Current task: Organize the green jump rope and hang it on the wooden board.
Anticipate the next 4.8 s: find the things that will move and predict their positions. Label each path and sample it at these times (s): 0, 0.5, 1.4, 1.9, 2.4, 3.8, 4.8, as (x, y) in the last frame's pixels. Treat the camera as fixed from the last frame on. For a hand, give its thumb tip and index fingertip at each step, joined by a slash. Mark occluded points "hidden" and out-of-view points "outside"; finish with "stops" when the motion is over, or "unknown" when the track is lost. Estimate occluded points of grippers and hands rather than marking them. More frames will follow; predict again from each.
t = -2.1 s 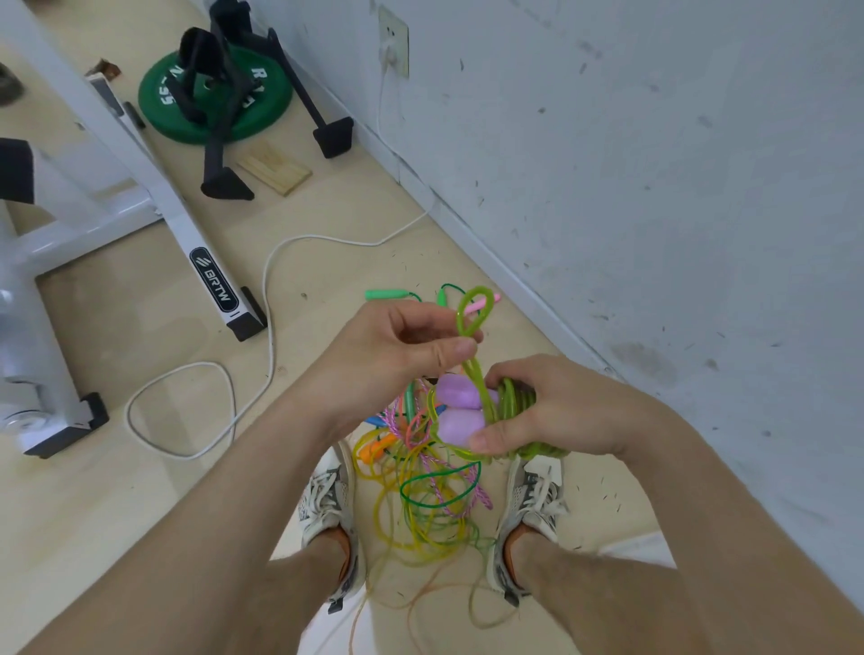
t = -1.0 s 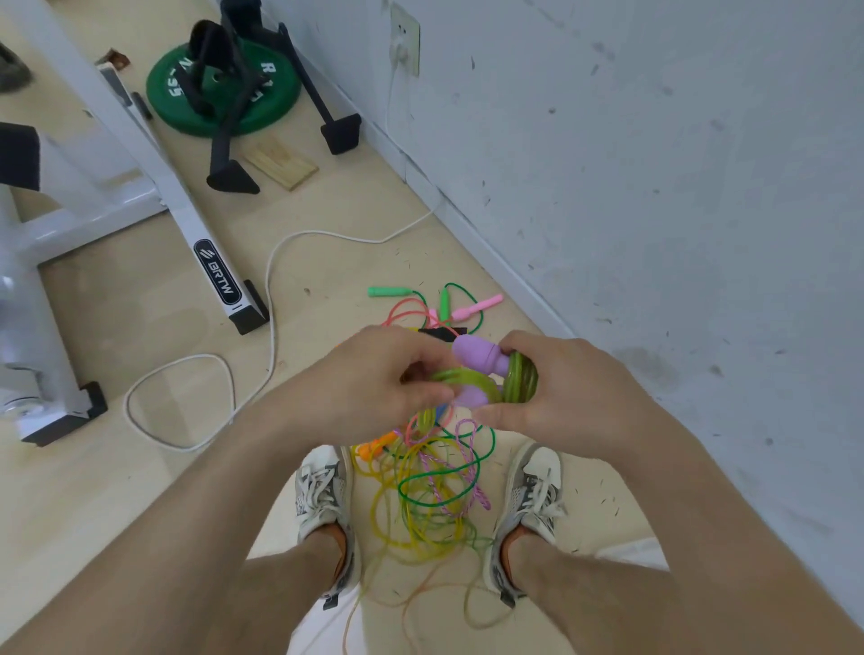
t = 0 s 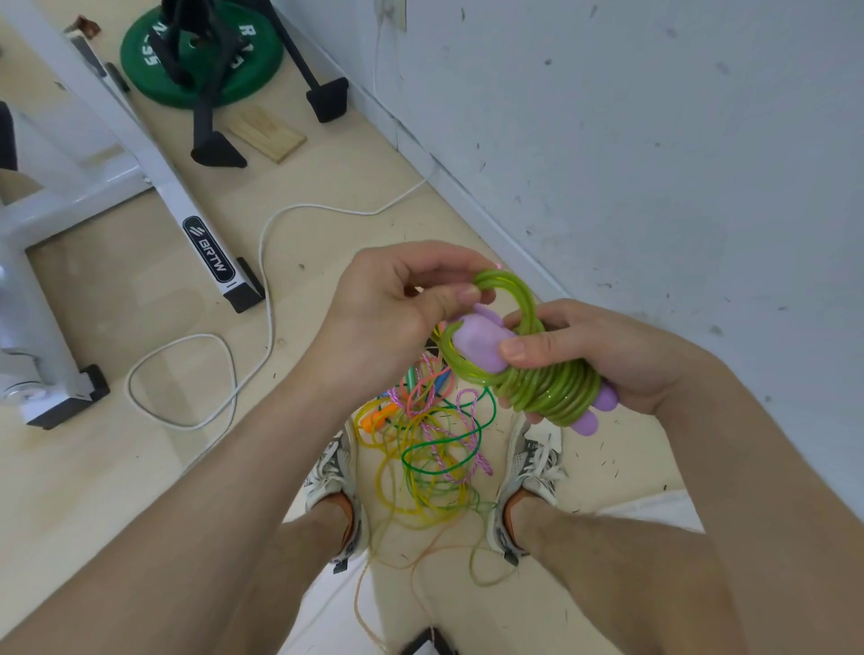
green jump rope with purple handles: (524, 365) (522, 324) (532, 313) (508, 291) (486, 298) (482, 311) (553, 348)
left hand: (470, 297)/(494, 272) (447, 291)/(463, 276) (498, 272)/(510, 273) (477, 282)/(491, 295) (456, 302)/(475, 306) (471, 271)/(480, 288) (571, 200)/(610, 185)
right hand: (500, 360)/(489, 369) (500, 349)/(486, 305) (517, 336)/(484, 297) (472, 341)/(492, 274) (462, 330)/(475, 304) (464, 312)/(463, 264) (603, 231)/(516, 264)

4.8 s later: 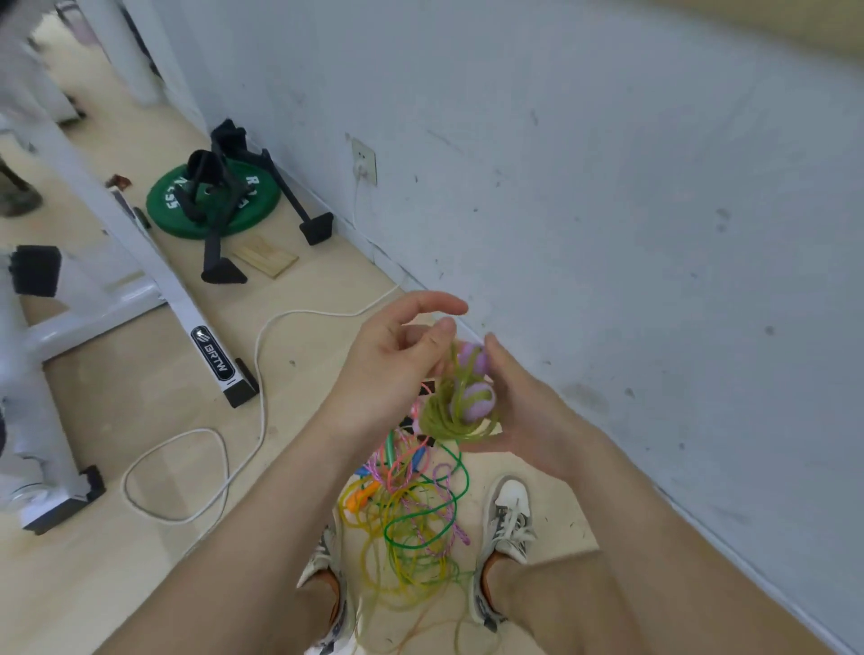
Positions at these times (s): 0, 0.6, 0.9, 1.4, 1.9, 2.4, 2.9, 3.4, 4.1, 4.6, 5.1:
green jump rope with purple handles: (459, 398) outside outside hidden hidden hidden hidden hidden hidden hidden hidden
right hand: (479, 331)/(443, 351) outside outside unknown

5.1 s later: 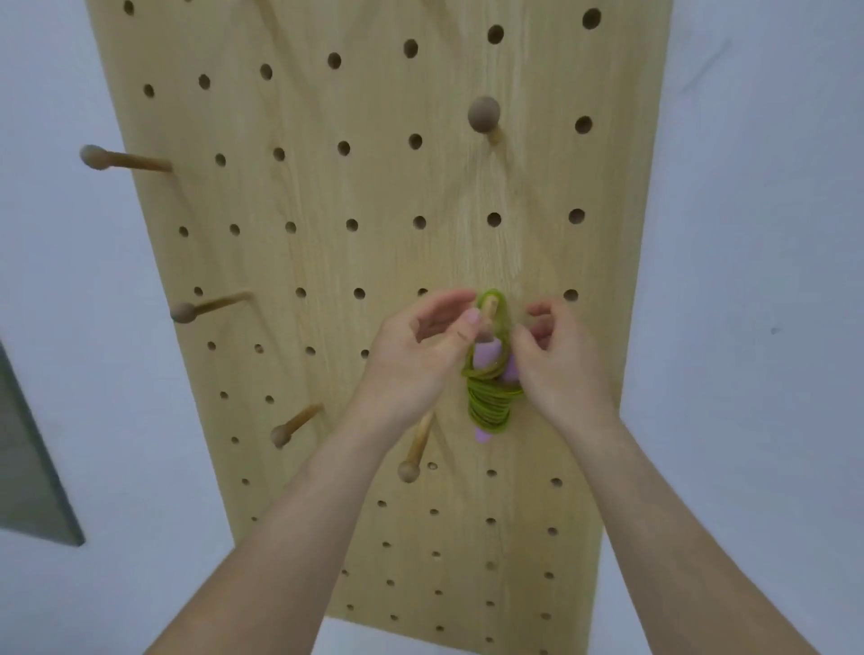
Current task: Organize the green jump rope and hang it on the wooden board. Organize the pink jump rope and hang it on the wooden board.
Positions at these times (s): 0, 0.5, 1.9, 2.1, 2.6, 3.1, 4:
left hand: (475, 315)/(480, 299) (317, 582)/(326, 639) outside outside outside outside outside
right hand: (517, 326)/(523, 310) (403, 573)/(399, 595) outside outside outside outside outside

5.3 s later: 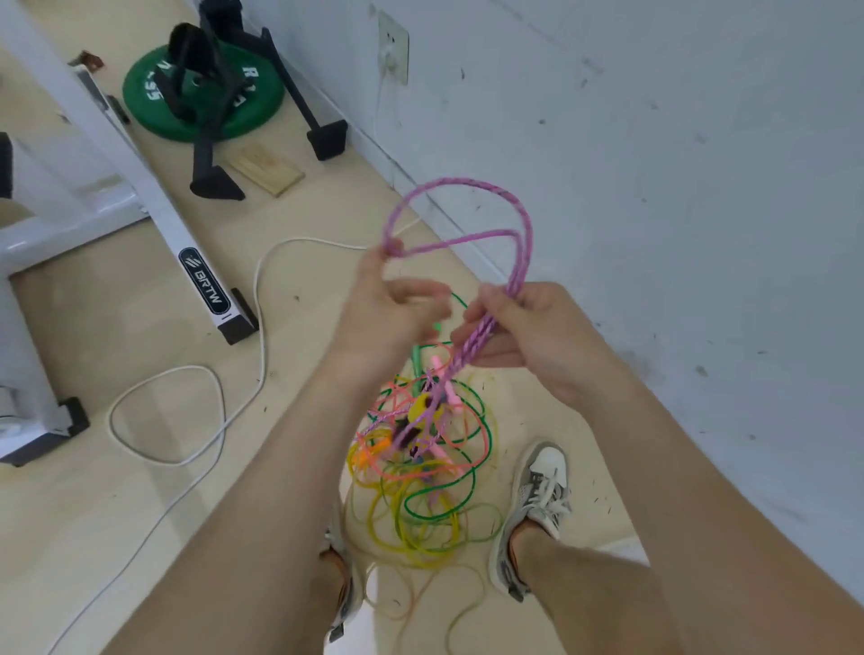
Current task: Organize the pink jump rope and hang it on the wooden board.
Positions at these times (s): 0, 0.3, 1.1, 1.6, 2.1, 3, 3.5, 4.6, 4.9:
pink jump rope with yellow-black handles: (459, 351) (453, 359) (392, 353) (405, 378) (251, 322) (346, 380) (526, 394) (498, 409) (505, 406)
left hand: (453, 298)/(414, 249) (475, 362)/(458, 380) (425, 333)/(457, 285) (441, 267)/(451, 315) (179, 221)/(207, 216) (337, 218)/(361, 285) (374, 366)/(343, 378) (503, 331)/(492, 328) (514, 341)/(513, 346)
right hand: (478, 290)/(466, 321) (593, 217)/(561, 235) (579, 230)/(574, 228) (475, 371)/(442, 342) (529, 407)/(534, 422) (421, 426)/(419, 441) (509, 329)/(515, 338) (455, 378)/(457, 351) (520, 271)/(495, 288)

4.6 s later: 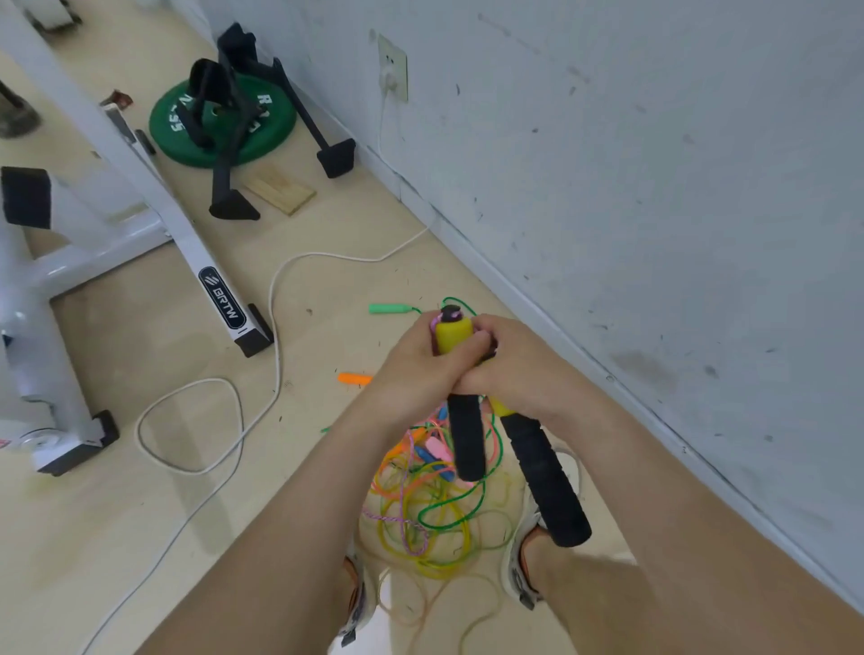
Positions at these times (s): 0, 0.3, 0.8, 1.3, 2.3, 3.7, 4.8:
pink jump rope with yellow-black handles: (486, 412) (493, 409) (428, 351) (431, 361) (457, 339) (440, 343) (404, 436)
left hand: (488, 335)/(480, 333) (498, 345)/(501, 350) (436, 297)/(416, 284) (425, 292)/(413, 274) (403, 314)/(403, 337) (407, 325)/(434, 330) (433, 378)/(418, 394)
right hand: (443, 382)/(445, 356) (504, 277)/(481, 294) (420, 356)/(451, 308) (412, 394)/(408, 403) (437, 382)/(440, 386) (454, 392)/(452, 372) (465, 424)/(440, 408)

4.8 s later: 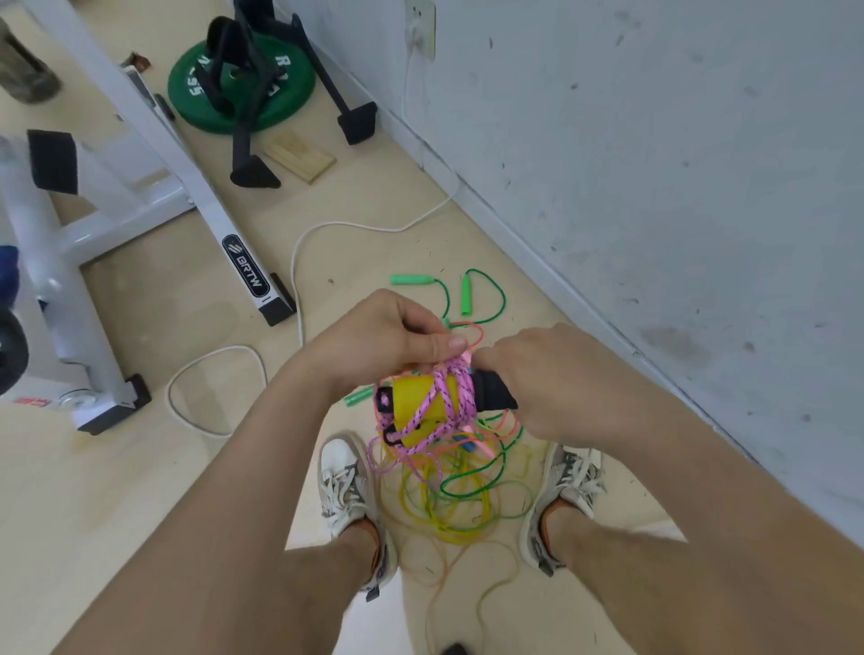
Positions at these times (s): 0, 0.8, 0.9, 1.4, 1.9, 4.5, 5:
pink jump rope with yellow-black handles: (439, 401) (521, 281) (502, 290) (460, 405) (474, 329) (500, 327) (510, 301)
left hand: (471, 342)/(454, 360) (486, 315)/(483, 329) (487, 335)/(484, 335) (506, 357)/(486, 351) (448, 358)/(441, 371) (510, 349)/(511, 353) (501, 332)/(485, 338)
right hand: (500, 391)/(474, 375) (509, 345)/(516, 350) (514, 357)/(526, 357) (515, 394)/(523, 393) (482, 400)/(458, 349) (450, 344)/(446, 373) (521, 261)/(502, 327)

